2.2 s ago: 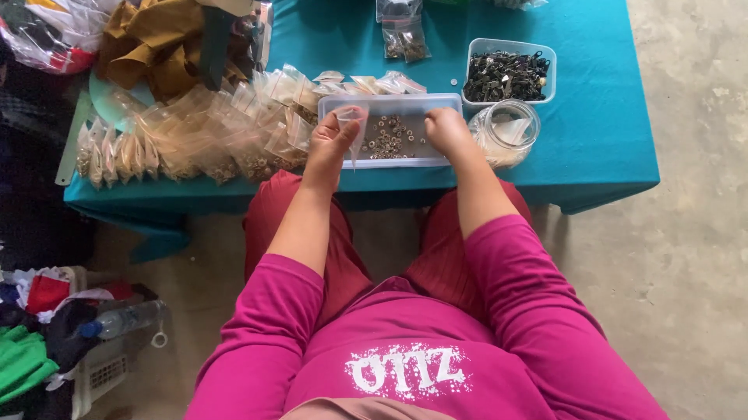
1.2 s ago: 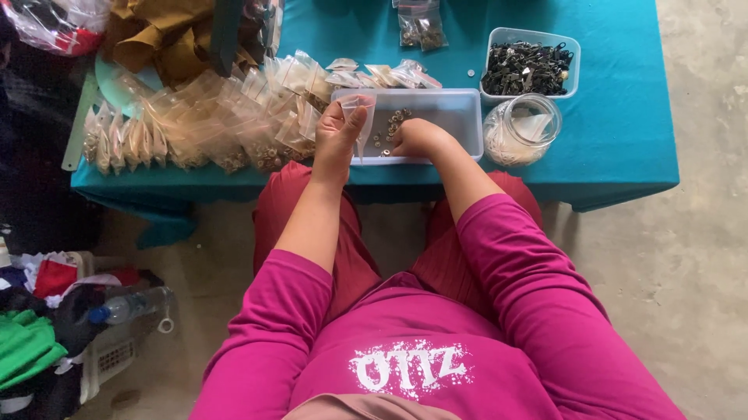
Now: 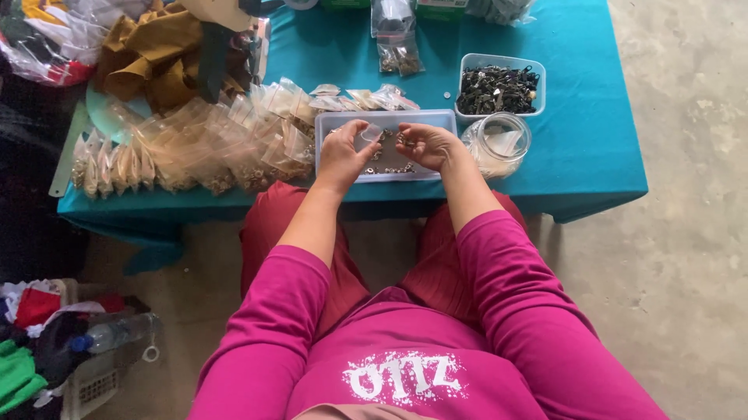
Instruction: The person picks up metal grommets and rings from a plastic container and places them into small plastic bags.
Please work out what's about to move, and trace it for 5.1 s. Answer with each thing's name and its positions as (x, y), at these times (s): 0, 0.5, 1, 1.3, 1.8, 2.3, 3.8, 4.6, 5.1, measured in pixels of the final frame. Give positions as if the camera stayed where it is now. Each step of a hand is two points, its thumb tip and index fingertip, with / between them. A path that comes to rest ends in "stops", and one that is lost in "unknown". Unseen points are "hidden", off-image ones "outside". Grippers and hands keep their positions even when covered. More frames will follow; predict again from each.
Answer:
small clear zip bag: (370, 135) (378, 141) (383, 143) (385, 142) (385, 125) (382, 137) (384, 126) (369, 117) (337, 94)
bunch of small metal grommets: (403, 139) (403, 135) (393, 130) (395, 128) (400, 113) (396, 119) (391, 160) (391, 160) hidden
left hand: (380, 145)/(367, 126) (385, 149)/(375, 133) (394, 151)/(382, 133) (395, 152)/(383, 133) (395, 133)/(384, 120) (392, 145)/(381, 129) (390, 133)/(382, 121) (380, 116)/(374, 107) (349, 93)/(335, 83)
right hand: (403, 135)/(399, 125) (405, 133)/(401, 118) (397, 138)/(389, 122) (396, 140)/(389, 125) (407, 114)/(403, 99) (399, 127)/(387, 118) (394, 107)/(372, 96) (412, 74)/(386, 72) (334, 156)/(346, 164)

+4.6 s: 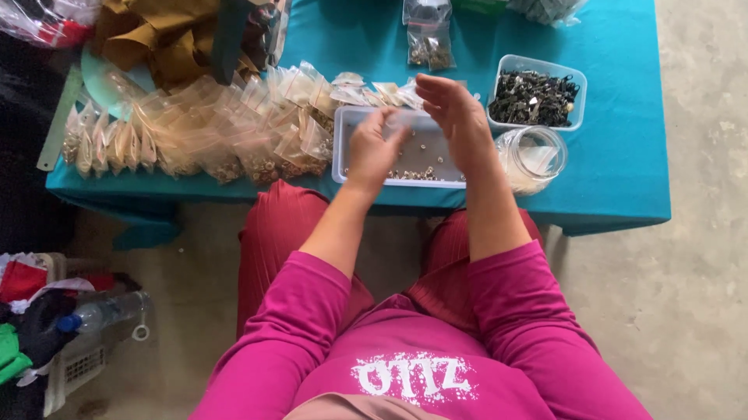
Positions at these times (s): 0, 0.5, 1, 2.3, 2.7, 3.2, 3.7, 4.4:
small clear zip bag: (396, 124) (367, 98) (367, 97) (373, 104) (374, 105) (376, 108) (379, 113) (391, 135)
bunch of small metal grommets: (411, 174) hidden hidden (395, 168) (398, 167) (399, 167) (414, 151) (420, 152)
left hand: (409, 124)/(402, 113) (381, 99)/(365, 84) (379, 99)/(366, 85) (385, 105)/(374, 92) (387, 106)/(376, 95) (389, 111)/(378, 99) (389, 117)/(380, 104) (399, 143)/(390, 129)
right hand: (455, 86)/(423, 78) (351, 158)/(362, 167) (353, 169)/(363, 171) (394, 178)/(418, 168) (404, 178)/(418, 170) (417, 173)/(410, 173) (416, 149)/(411, 137) (415, 142)/(409, 127)

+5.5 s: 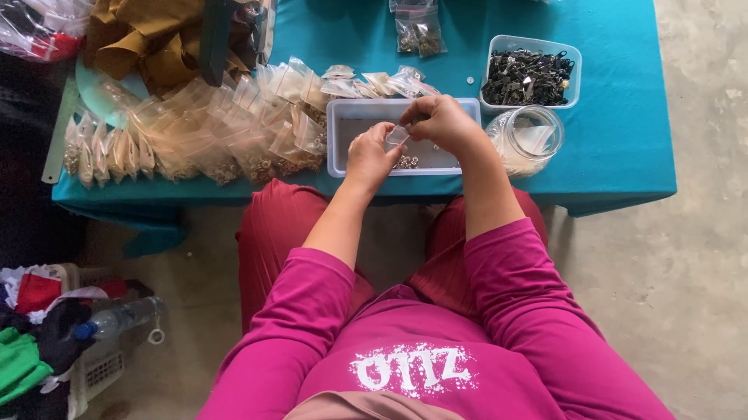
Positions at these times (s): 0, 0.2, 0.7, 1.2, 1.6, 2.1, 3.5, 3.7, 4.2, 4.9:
small clear zip bag: (396, 136) (397, 137) (396, 137) (396, 137) (398, 138) (397, 137) (367, 107) (379, 114) (392, 135) (395, 138)
bunch of small metal grommets: (411, 124) (411, 124) (411, 123) (411, 123) (411, 123) (411, 124) (388, 155) (394, 144) (405, 131) (403, 129)
left hand: (403, 148)/(394, 128) (402, 148)/(395, 129) (402, 147)/(395, 129) (401, 148)/(395, 130) (403, 148)/(395, 130) (404, 147)/(395, 130) (379, 100)/(368, 87) (391, 122)/(379, 104) (397, 144)/(386, 130) (399, 148)/(392, 132)
right hand: (411, 134)/(401, 122) (412, 136)/(400, 124) (411, 132)/(398, 123) (411, 133)/(397, 126) (409, 131)/(398, 126) (412, 128)/(396, 126) (404, 163)/(393, 162) (410, 152)/(396, 153) (413, 137)/(403, 126) (406, 133)/(397, 121)

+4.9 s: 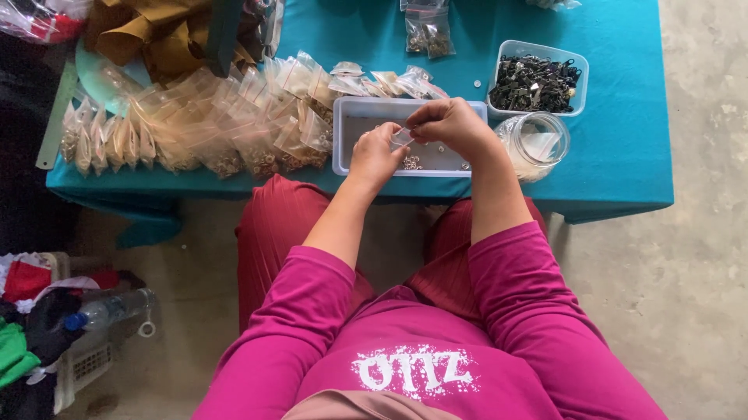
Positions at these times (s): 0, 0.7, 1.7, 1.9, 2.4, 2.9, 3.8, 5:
small clear zip bag: (402, 138) (403, 138) (404, 138) (403, 137) (410, 129) (414, 123) (467, 63) (442, 88)
bunch of small metal grommets: (416, 129) (418, 129) (415, 126) (405, 160) stops
left hand: (406, 148)/(399, 131) (405, 148)/(401, 131) (406, 148)/(401, 131) (406, 148)/(401, 131) (412, 120)/(415, 104) (418, 123)/(420, 101) (396, 119)/(393, 102) (409, 130)/(409, 114)
right hand: (415, 134)/(407, 121) (419, 131)/(407, 121) (416, 123)/(402, 118) (417, 120)/(401, 117) (421, 111)/(408, 97) (423, 100)/(425, 95) (483, 60)/(477, 67) (578, 140)/(561, 128)

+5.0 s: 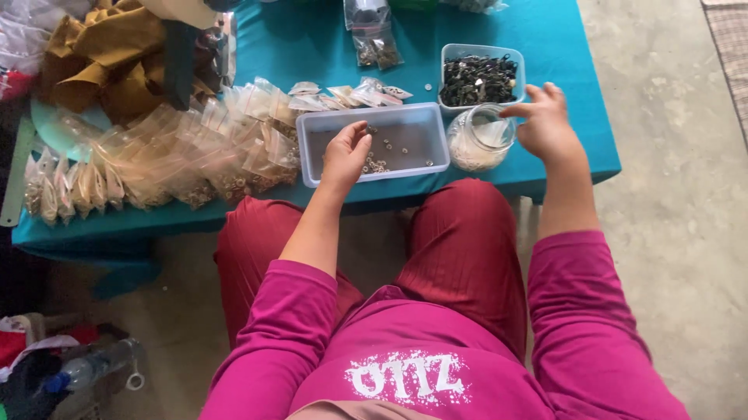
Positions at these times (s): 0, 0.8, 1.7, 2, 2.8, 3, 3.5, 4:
small clear zip bag: (496, 132) (503, 142) (443, 352) (425, 343) (418, 359) (417, 363) (389, 321) (363, 298)
left hand: (369, 137)/(367, 122) (403, 202)/(407, 175) (436, 344)/(437, 340) (425, 335)/(428, 332) (433, 384)/(453, 334) (419, 382)/(439, 342) (386, 340)/(405, 308) (361, 320)/(386, 279)
right hand: (523, 125)/(505, 117) (513, 148)/(515, 151) (472, 370)/(473, 359) (434, 355)/(434, 349) (425, 409)/(413, 384) (436, 406)/(410, 387) (422, 311)/(407, 296) (376, 142)/(374, 136)

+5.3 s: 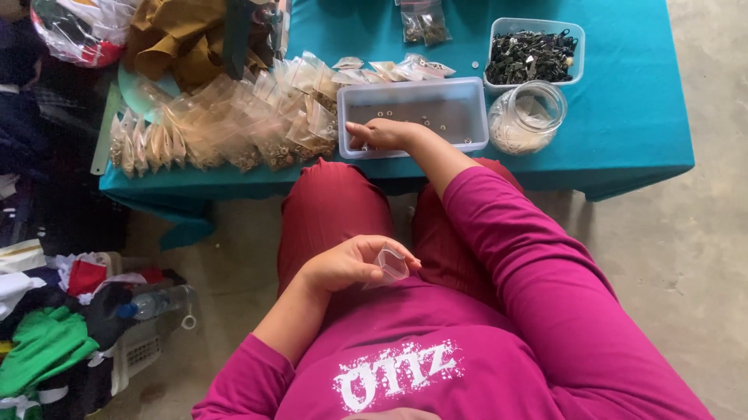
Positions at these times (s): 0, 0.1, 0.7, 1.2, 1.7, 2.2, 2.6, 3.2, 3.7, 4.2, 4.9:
small clear zip bag: (390, 266) (388, 267) (384, 270) (374, 266) (358, 112) (360, 119) (364, 123) (383, 120) (389, 131) (376, 114) (376, 114)
left hand: (385, 277)/(413, 255) (381, 277)/(410, 254) (380, 279)/(408, 257) (365, 268)/(398, 246) (328, 86)/(349, 78) (338, 90)/(354, 91) (365, 103)/(358, 85) (404, 134)/(392, 96) (402, 141)/(397, 122) (391, 123)/(382, 103) (391, 122)/(382, 104)
right hand: (342, 123)/(349, 149) (342, 120)/(350, 152) (338, 132)/(358, 149) (382, 119)/(398, 129) (407, 136)/(422, 133) (396, 144)/(377, 119) (401, 127)/(395, 124) (401, 103)/(389, 122) (405, 97)/(393, 126) (420, 111)/(418, 106) (405, 148)/(410, 138)

